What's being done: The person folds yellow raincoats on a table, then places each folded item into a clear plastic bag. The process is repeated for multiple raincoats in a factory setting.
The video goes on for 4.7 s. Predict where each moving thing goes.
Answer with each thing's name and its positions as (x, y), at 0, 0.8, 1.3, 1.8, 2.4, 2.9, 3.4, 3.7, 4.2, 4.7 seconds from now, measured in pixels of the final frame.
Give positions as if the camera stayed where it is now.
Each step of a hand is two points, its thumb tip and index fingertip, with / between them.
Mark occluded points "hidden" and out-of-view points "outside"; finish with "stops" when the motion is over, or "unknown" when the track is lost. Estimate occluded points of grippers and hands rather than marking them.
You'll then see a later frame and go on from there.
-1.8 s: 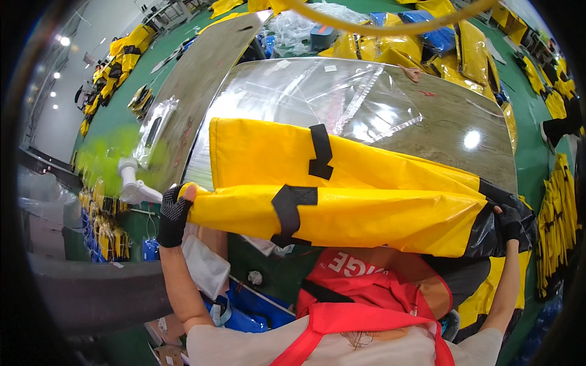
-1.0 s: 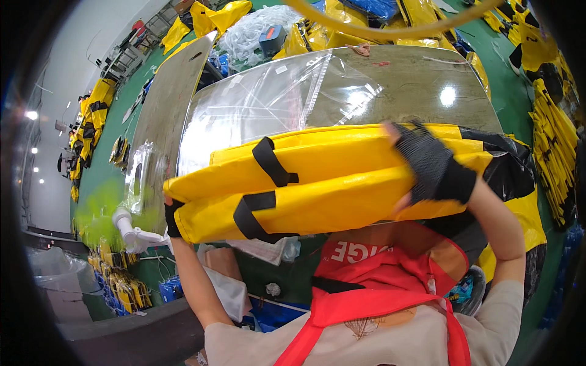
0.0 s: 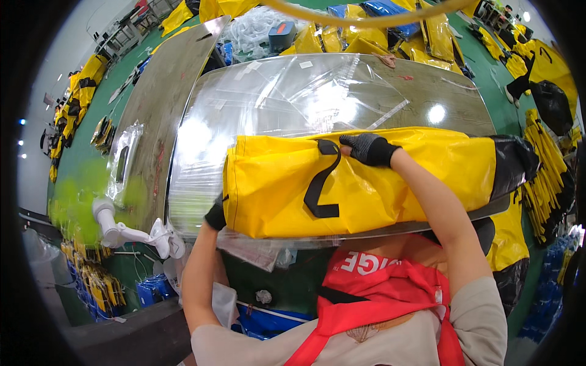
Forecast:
yellow and black raincoat: (371, 183) (391, 169) (410, 158) (424, 185) (419, 190) (420, 183) (425, 176) (433, 176) (429, 175) (368, 163)
left hand: (261, 221)/(267, 196) (319, 187)/(313, 158) (311, 185)/(297, 154) (314, 193)/(305, 159) (439, 163)/(430, 142) (434, 144)/(427, 141) (430, 190)/(432, 158) (457, 193)/(460, 161) (462, 194)/(470, 167) (383, 216)/(390, 200)
right hand: (341, 150)/(341, 142) (418, 155)/(410, 107) (462, 130)/(461, 131) (485, 170)/(482, 163) (478, 159)/(482, 161) (472, 146)/(473, 152) (453, 157)/(455, 138) (475, 172)/(475, 156) (513, 188)/(510, 186) (417, 190)/(415, 161)

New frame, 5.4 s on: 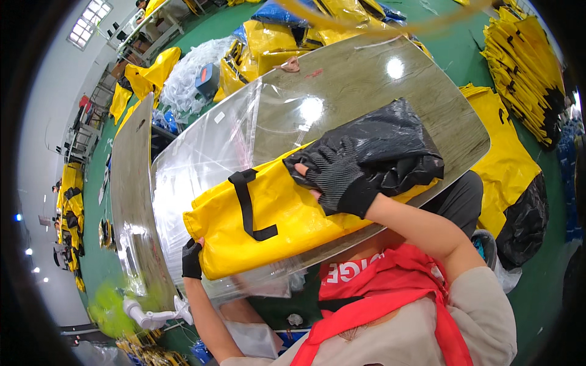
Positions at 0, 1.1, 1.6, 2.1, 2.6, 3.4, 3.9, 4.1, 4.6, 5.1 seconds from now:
yellow and black raincoat: (307, 192) (384, 168) (374, 190) (356, 220) (366, 110) (391, 141) (391, 144) (392, 143) (404, 157) (408, 204)
clear plastic bag: (220, 160) (220, 160) (220, 160) (220, 160) (220, 160) (229, 192) (241, 191) (241, 191) (262, 207) (262, 217)
crumpled pink rag: (289, 65) (289, 65) (289, 65) (289, 65) (289, 65) (289, 65) (288, 65) (305, 79) stops
left hand: (201, 238)/(204, 232) (427, 138)/(416, 111) (383, 120)/(373, 104) (363, 147)/(367, 132) (342, 172)/(330, 153) (263, 187)/(239, 178) (297, 71)/(293, 70) (304, 90)/(300, 85) (325, 211)/(312, 191) (316, 200)/(312, 185)
right hand: (315, 191)/(298, 163) (380, 249)/(372, 236) (414, 151)/(405, 140) (403, 211)/(399, 197) (426, 154)/(416, 138) (439, 169)/(430, 157) (443, 171)/(436, 157) (441, 171)/(431, 158) (455, 178)/(444, 165) (462, 210)/(450, 192)

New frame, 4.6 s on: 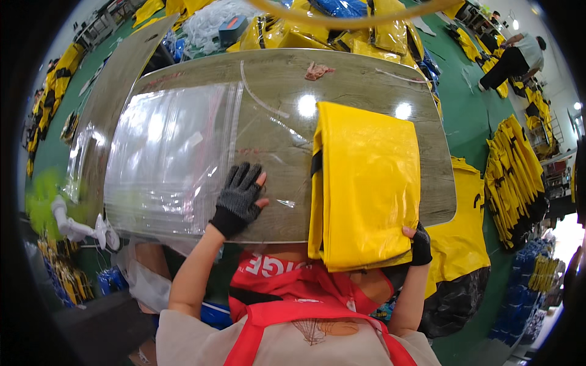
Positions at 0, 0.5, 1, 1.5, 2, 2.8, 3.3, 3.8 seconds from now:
yellow and black raincoat: (366, 188) (348, 230) (275, 246) (284, 243) (280, 245) (300, 246) (280, 252) (293, 253)
clear plastic bag: (211, 165) (206, 175) (193, 186) (247, 147) (279, 149) (316, 153) (305, 171) (315, 192)
left hand: (267, 199)/(264, 173) (263, 184)/(267, 169) (253, 211)/(257, 183) (254, 216)/(250, 179) (255, 218)/(252, 189) (266, 266)/(269, 247) (239, 224)/(240, 206) (256, 215)/(263, 207)
right hand: (405, 230)/(401, 213) (398, 261)/(394, 240) (339, 217)/(337, 207) (320, 158)/(316, 161) (337, 208)/(342, 209) (341, 262)/(343, 249) (323, 255)/(321, 235) (336, 266)/(331, 251)

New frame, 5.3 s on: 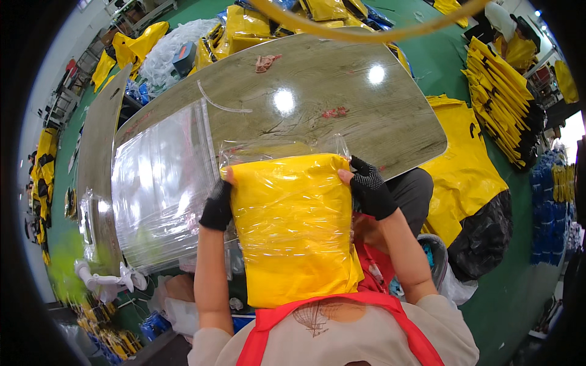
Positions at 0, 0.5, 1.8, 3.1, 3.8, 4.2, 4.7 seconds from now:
yellow and black raincoat: (293, 229) (308, 224) (309, 220) (345, 87) (383, 133) (344, 135) (370, 170)
clear plastic bag: (288, 197) (308, 203) (308, 211) (340, 85) (380, 139) (341, 143) (370, 170)
left hand: (245, 179)/(257, 176) (267, 197)/(272, 192) (280, 291)/(280, 264) (322, 171)/(310, 157) (311, 155)/(276, 89) (191, 81)/(226, 78) unknown
right hand: (349, 165)/(338, 162) (353, 166)/(343, 171) (357, 272)/(362, 244) (419, 151)/(434, 140) (488, 131)/(479, 106) (454, 87)/(436, 89) (557, 82)/(531, 59)

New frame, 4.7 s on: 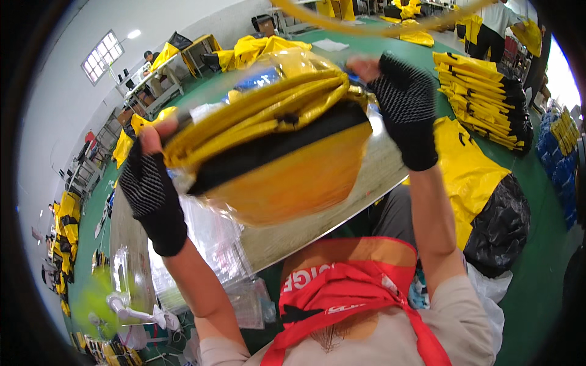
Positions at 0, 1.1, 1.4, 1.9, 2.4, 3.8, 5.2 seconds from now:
yellow and black raincoat: (270, 146) (320, 224) (317, 224) (311, 223) (293, 204) (310, 216) hidden
clear plastic bag: (270, 146) (318, 219) (316, 217) (310, 215) (292, 201) (310, 216) hidden
yellow and black raincoat: (476, 188) (476, 188) (476, 188) (476, 188) (476, 188) (476, 188) (469, 171)
left hand: (143, 133)/(165, 128) (316, 180)/(308, 163) (302, 172)/(297, 165) (263, 168)/(268, 170) (227, 167)/(237, 167) (300, 188)/(282, 186) (299, 180)/(303, 179)
right hand: (361, 65)/(359, 65) (333, 144)/(339, 147) (311, 168)/(317, 171) (271, 167)/(272, 166) (372, 52)/(373, 53) (364, 188)/(356, 182) (437, 140)/(432, 141)

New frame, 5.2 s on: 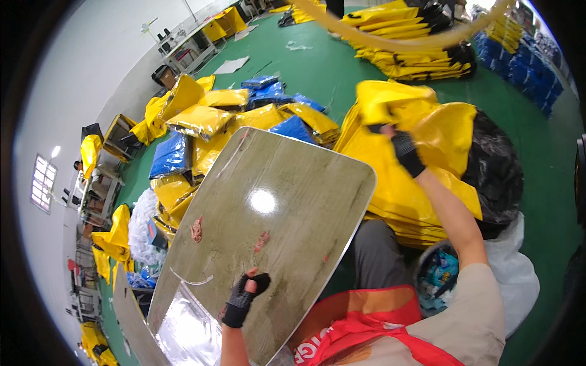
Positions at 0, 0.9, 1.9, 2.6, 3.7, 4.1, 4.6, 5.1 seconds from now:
yellow and black raincoat: (435, 146) (252, 283) (226, 277) (252, 316) (282, 301) (263, 286) (236, 317) (243, 314)
left hand: (246, 282)/(253, 269) (159, 318)/(157, 315) (293, 300)/(278, 272) (257, 355)/(236, 343) (266, 312)/(249, 292) (324, 259)/(323, 240) outside outside
right hand: (382, 140)/(376, 143) (277, 303)/(265, 279) (186, 176)/(185, 163) (321, 292)/(301, 289) (371, 285)/(348, 271) (290, 250)/(294, 236) (297, 214)/(298, 207) (296, 213)/(293, 202)

